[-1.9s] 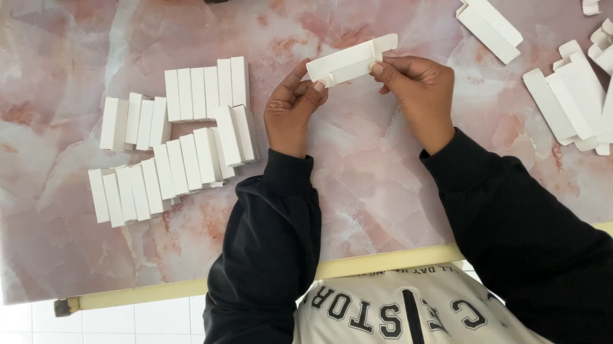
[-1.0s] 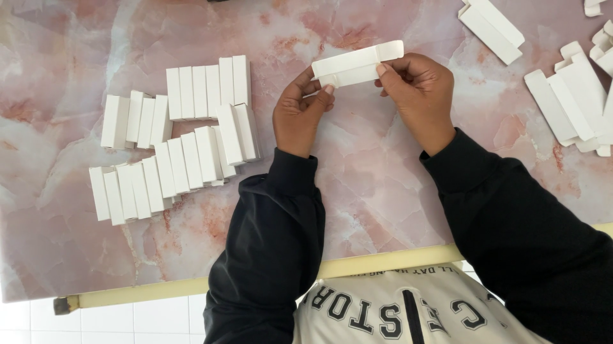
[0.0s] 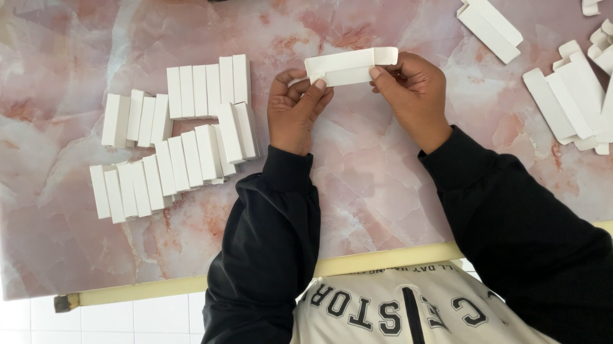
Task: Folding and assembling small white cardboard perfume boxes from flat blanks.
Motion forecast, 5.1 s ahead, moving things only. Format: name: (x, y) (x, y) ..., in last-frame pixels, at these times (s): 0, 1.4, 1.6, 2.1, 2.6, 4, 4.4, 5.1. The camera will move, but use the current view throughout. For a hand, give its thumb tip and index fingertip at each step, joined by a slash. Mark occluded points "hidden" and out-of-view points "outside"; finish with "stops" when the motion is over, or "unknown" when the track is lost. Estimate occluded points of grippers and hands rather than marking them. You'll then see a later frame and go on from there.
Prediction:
small white cardboard perfume box: (345, 67) (345, 71) (345, 73) (346, 76) (344, 82) (364, 73) (317, 47) (372, 73)
left hand: (319, 85)/(304, 74) (325, 87)/(315, 75) (325, 86)/(315, 74) (326, 87)/(314, 72) (324, 86)/(313, 71) (328, 84)/(334, 70) (317, 79)/(304, 77) (339, 89)/(337, 76)
right hand: (374, 71)/(371, 64) (385, 55)/(388, 38) (372, 66)/(375, 43) (376, 68)/(381, 58) (367, 79)/(375, 52) (384, 55)/(402, 42) (369, 70)/(373, 45) (363, 78)/(355, 66)

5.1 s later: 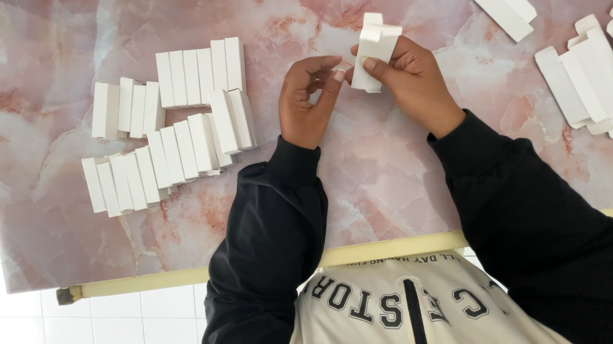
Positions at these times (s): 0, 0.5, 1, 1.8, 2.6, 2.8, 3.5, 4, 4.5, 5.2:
small white cardboard perfume box: (373, 57) (337, 70) (330, 67) (328, 62) (357, 62) (356, 67) (353, 82) (351, 82) (343, 83) (340, 84)
left hand: (337, 75)/(335, 61) (316, 64)/(315, 61) (327, 71)/(315, 49) (325, 70)/(316, 47) (356, 89)/(329, 43) (355, 93)/(348, 51) (358, 94)/(359, 65) (356, 91)/(357, 63) (354, 86)/(358, 66) (352, 88)/(353, 64)
right hand: (363, 62)/(354, 49) (347, 88)/(347, 78) (350, 82)/(348, 64) (340, 95)/(343, 63) (357, 78)/(362, 65) (355, 84)/(359, 72) (379, 46)/(388, 26) (369, 56)/(363, 51) (365, 65)/(367, 63) (362, 73)/(363, 70)

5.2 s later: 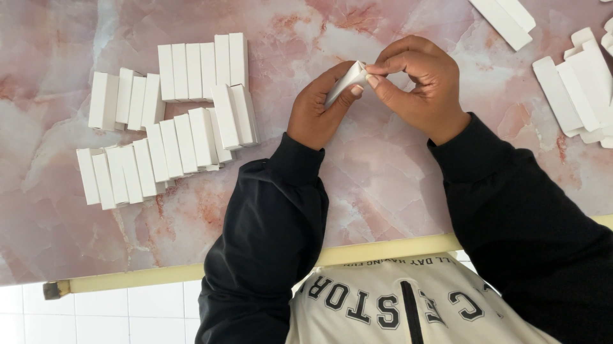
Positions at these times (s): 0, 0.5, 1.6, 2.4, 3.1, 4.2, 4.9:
small white cardboard perfume box: (346, 83) (349, 80) (354, 73) (358, 78) (360, 83) (364, 73) (343, 60)
left hand: (357, 88)/(359, 64) (365, 92)/(352, 50) (343, 78)/(353, 55) (355, 81)/(353, 65) (353, 83)/(356, 71) (360, 92)/(363, 79) (324, 67)/(318, 62)
right hand: (369, 73)/(370, 70) (364, 75)/(370, 69) (360, 78)/(362, 58) (366, 70)/(363, 55) (369, 71)/(367, 65) (361, 92)/(365, 45) (365, 68)/(363, 50)

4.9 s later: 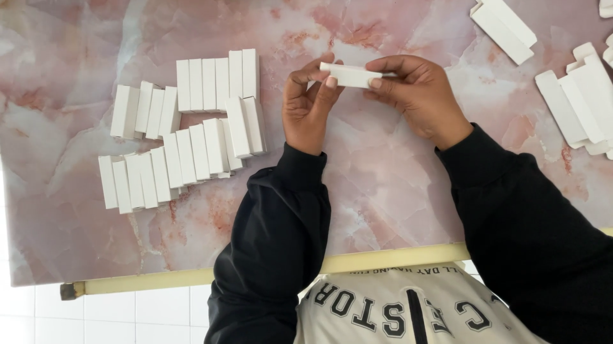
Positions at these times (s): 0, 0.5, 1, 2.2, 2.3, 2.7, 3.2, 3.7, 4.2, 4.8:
small white cardboard perfume box: (351, 76) (376, 82) (368, 95) (263, 117) (269, 123) stops
flat white cardboard box blank: (560, 108) (560, 108) (560, 108) (560, 108) (560, 108) (560, 108) (560, 108) (560, 108) (567, 102) (342, 91)
left hand: (333, 83)/(327, 79) (373, 116)/(373, 85) (366, 128)/(366, 106) (275, 138)/(286, 150) (308, 144)/(304, 150) (348, 106)/(362, 94) (356, 99)/(368, 87) (483, 97)/(492, 64) (554, 86)/(563, 94) (325, 87)/(314, 89)
right hand: (371, 84)/(369, 67) (390, 62)/(387, 46) (371, 69)/(379, 66) (274, 119)/(252, 95) (275, 117)/(258, 86) (394, 97)/(388, 76) (387, 111)/(388, 87) (492, 101)/(496, 72) (575, 122)/(589, 75) (357, 88)/(354, 72)

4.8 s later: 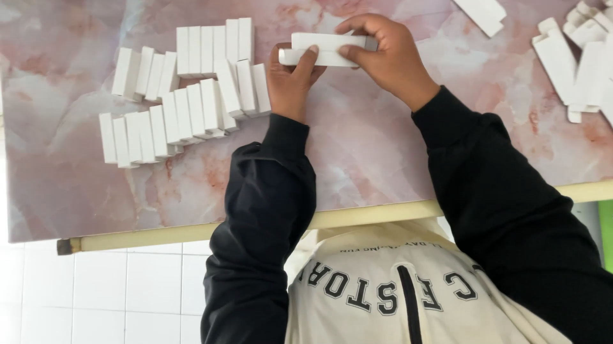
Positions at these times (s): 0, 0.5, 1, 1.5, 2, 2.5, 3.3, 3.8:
flat white cardboard box blank: (328, 50) (345, 43) (352, 66) (348, 63) (344, 62) (331, 60) (343, 53) (346, 62)
left hand: (313, 47)/(304, 51) (320, 59)/(307, 43) (354, 90)/(343, 55) (345, 73)/(344, 65) (342, 71)/(339, 62) (316, 59)/(308, 45) (329, 62)/(318, 59) (332, 65)/(323, 43)
right hand: (341, 48)/(339, 32) (364, 33)/(372, 14) (356, 42)/(360, 33) (345, 59)/(350, 42) (345, 59)/(347, 41) (345, 67)/(342, 54) (358, 65)/(351, 48) (359, 53)/(360, 48)

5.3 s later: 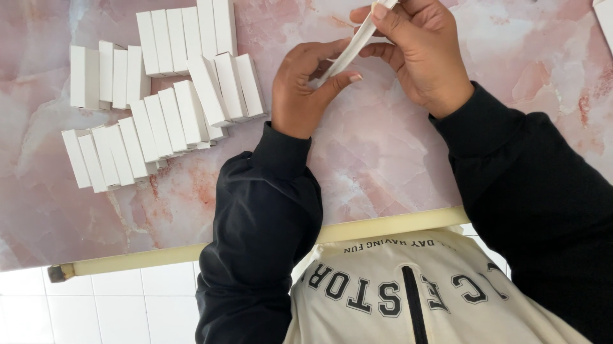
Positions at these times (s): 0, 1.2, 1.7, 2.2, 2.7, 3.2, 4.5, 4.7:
flat white cardboard box blank: (354, 44) (353, 34) (356, 45) (358, 33) (347, 33) (349, 20) (349, 31) (345, 33)
left hand: (357, 73)/(348, 41) (352, 69)/(347, 31) (349, 66)/(342, 57) (346, 67)/(339, 47) (314, 54)/(316, 39) (295, 43)/(297, 29) (313, 45)/(310, 34) (310, 45)/(290, 32)
right hand: (374, 10)/(369, 6) (364, 30)/(357, 10) (352, 45)/(355, 30) (375, 11)/(376, 5) (371, 16)/(367, 15) (375, 11)/(376, 3) (375, 10)/(383, 6) (369, 20)/(374, 17)

